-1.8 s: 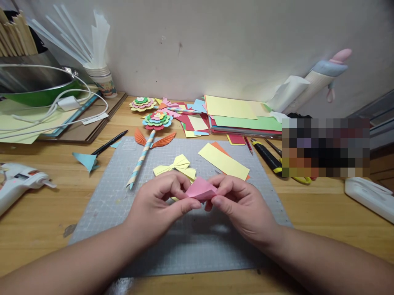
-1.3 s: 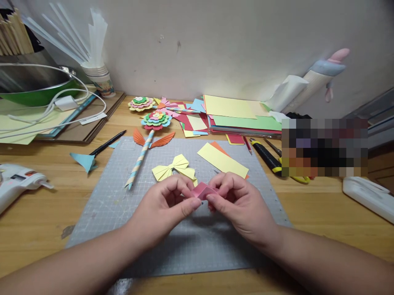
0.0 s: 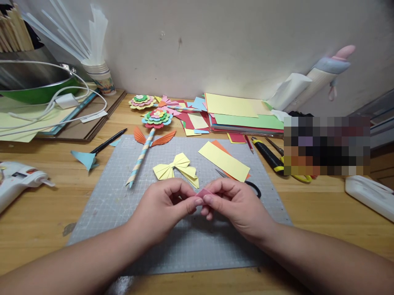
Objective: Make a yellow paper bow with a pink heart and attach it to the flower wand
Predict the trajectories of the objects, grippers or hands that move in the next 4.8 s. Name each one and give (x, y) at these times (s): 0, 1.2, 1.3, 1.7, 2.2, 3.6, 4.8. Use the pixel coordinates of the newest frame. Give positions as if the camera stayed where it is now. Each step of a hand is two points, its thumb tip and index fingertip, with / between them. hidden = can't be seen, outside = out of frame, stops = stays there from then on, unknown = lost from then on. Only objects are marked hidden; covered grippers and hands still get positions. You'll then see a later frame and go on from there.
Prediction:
small pink origami paper: (203, 195) (204, 195) (204, 195) (204, 202) (205, 204) (201, 195) (200, 192)
left hand: (203, 200)/(197, 205) (195, 200)/(194, 212) (194, 199)/(194, 210) (196, 203)/(195, 215) (194, 207)/(193, 217) (193, 196)/(189, 204) (194, 191)/(187, 197)
right hand: (202, 197)/(202, 199) (202, 199)/(207, 203) (203, 198)/(211, 206) (206, 199)/(211, 204) (208, 196)/(214, 200) (202, 197)/(208, 209) (203, 200)/(209, 215)

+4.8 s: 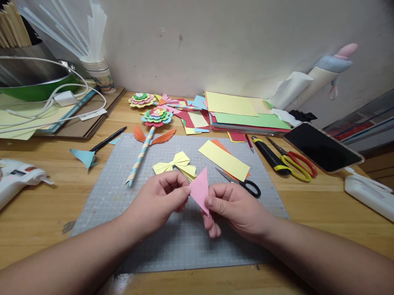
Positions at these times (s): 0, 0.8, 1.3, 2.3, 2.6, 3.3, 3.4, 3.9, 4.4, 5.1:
small pink origami paper: (200, 190) (200, 190) (203, 205) (202, 206) (201, 218) (208, 200) (208, 200) (206, 190) (206, 198) (207, 191)
left hand: (195, 189)/(187, 195) (198, 197)/(191, 212) (201, 208)/(199, 214) (198, 202)/(196, 213) (194, 214)/(188, 222) (199, 205)/(208, 186) (202, 210)/(211, 193) (198, 193)/(201, 188) (194, 190)/(197, 182) (194, 200)/(204, 197)
right hand: (203, 198)/(209, 213) (208, 194)/(210, 199) (207, 207)/(211, 217) (205, 204)/(211, 210) (205, 213)/(215, 219) (217, 188)/(225, 195) (213, 189)/(221, 196) (204, 206)/(202, 190) (208, 188)/(207, 196) (207, 182)/(203, 192)

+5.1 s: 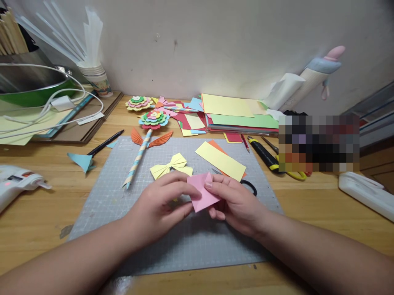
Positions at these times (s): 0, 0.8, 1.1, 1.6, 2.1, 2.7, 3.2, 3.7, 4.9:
small pink origami paper: (203, 192) (201, 188) (201, 189) (200, 187) (203, 193) (206, 196) (204, 198) (205, 199) (205, 209)
left hand: (190, 200)/(200, 198) (198, 210)/(198, 202) (196, 207)/(196, 206) (199, 199)/(188, 202) (198, 196)/(191, 182) (202, 197)/(194, 209) (202, 198)/(192, 208) (200, 200)/(193, 211) (198, 201)/(190, 216)
right hand: (203, 182)/(199, 192) (204, 181)/(200, 200) (202, 186)/(201, 202) (201, 191)/(199, 201) (196, 199)/(198, 206) (203, 193)/(204, 205) (205, 196)/(203, 208) (199, 202)/(201, 211) (200, 210)/(196, 211)

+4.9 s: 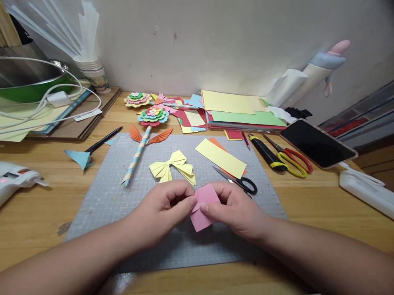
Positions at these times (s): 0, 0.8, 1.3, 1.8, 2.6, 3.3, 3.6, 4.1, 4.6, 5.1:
small pink origami paper: (204, 206) (203, 215) (203, 222) (192, 182) (201, 203) (202, 205) (201, 201) (204, 197) stops
left hand: (198, 199)/(189, 214) (194, 208)/(178, 225) (196, 203)/(184, 223) (182, 179)/(173, 192) (194, 199)/(184, 215) (200, 202)/(197, 216) (198, 200)/(191, 216) (202, 203)/(196, 211) (202, 208)/(201, 218) (205, 207)/(206, 221)
right hand: (199, 208)/(196, 209) (199, 216)/(203, 218) (199, 222)/(201, 224) (217, 178)/(204, 189) (211, 203)/(203, 192) (198, 204)/(206, 205) (200, 204)/(200, 204) (199, 197)/(201, 204) (198, 199)/(203, 208) (197, 204)/(204, 209)

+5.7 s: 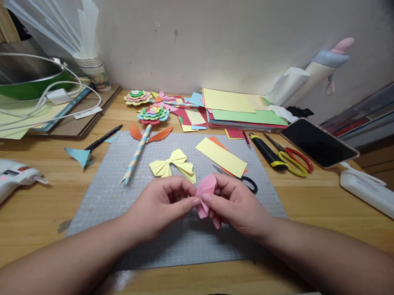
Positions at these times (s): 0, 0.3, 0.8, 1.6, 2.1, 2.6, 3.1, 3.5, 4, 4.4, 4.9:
small pink origami paper: (205, 196) (205, 196) (201, 197) (202, 201) (197, 198) (196, 196) (196, 200) (196, 200) (199, 200) (201, 217) (199, 212)
left hand: (204, 200)/(200, 204) (204, 201)/(200, 205) (201, 196)/(195, 209) (203, 197)/(194, 209) (201, 201)/(199, 210) (195, 195)/(190, 203) (197, 202)/(190, 208) (197, 201)/(191, 209) (198, 199)/(191, 208) (202, 208)/(193, 217) (198, 198)/(194, 209)
right hand: (198, 194)/(203, 201) (196, 196)/(202, 201) (195, 203)/(206, 208) (204, 196)/(202, 219) (200, 196)/(206, 207) (200, 195)/(212, 204) (199, 202)/(207, 209) (199, 206)/(207, 215) (197, 210)/(217, 228) (198, 209)/(202, 227) (197, 210)/(199, 226)

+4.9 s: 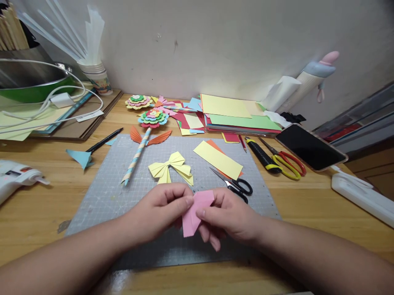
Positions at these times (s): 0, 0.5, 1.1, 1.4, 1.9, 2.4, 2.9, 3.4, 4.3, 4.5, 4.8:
small pink origami paper: (196, 211) (198, 197) (199, 193) (198, 193) (198, 194) (199, 194) (200, 193) (200, 193) (201, 194) stops
left hand: (195, 198)/(191, 209) (193, 210)/(193, 212) (196, 194)/(186, 200) (195, 194)/(184, 199) (196, 195)/(180, 198) (194, 195)/(180, 199) (202, 199)/(191, 203) (200, 197)/(191, 206) (201, 199)/(189, 209) (201, 202)/(187, 211) (200, 207)/(188, 211)
right hand: (194, 209)/(196, 225) (198, 194)/(198, 206) (196, 199)/(199, 215) (194, 203)/(196, 213) (192, 203)/(197, 216) (191, 203)/(191, 212) (194, 200)/(198, 213) (194, 199)/(199, 211) (193, 203)/(194, 207) (194, 208)/(196, 211) (196, 209)/(199, 213)

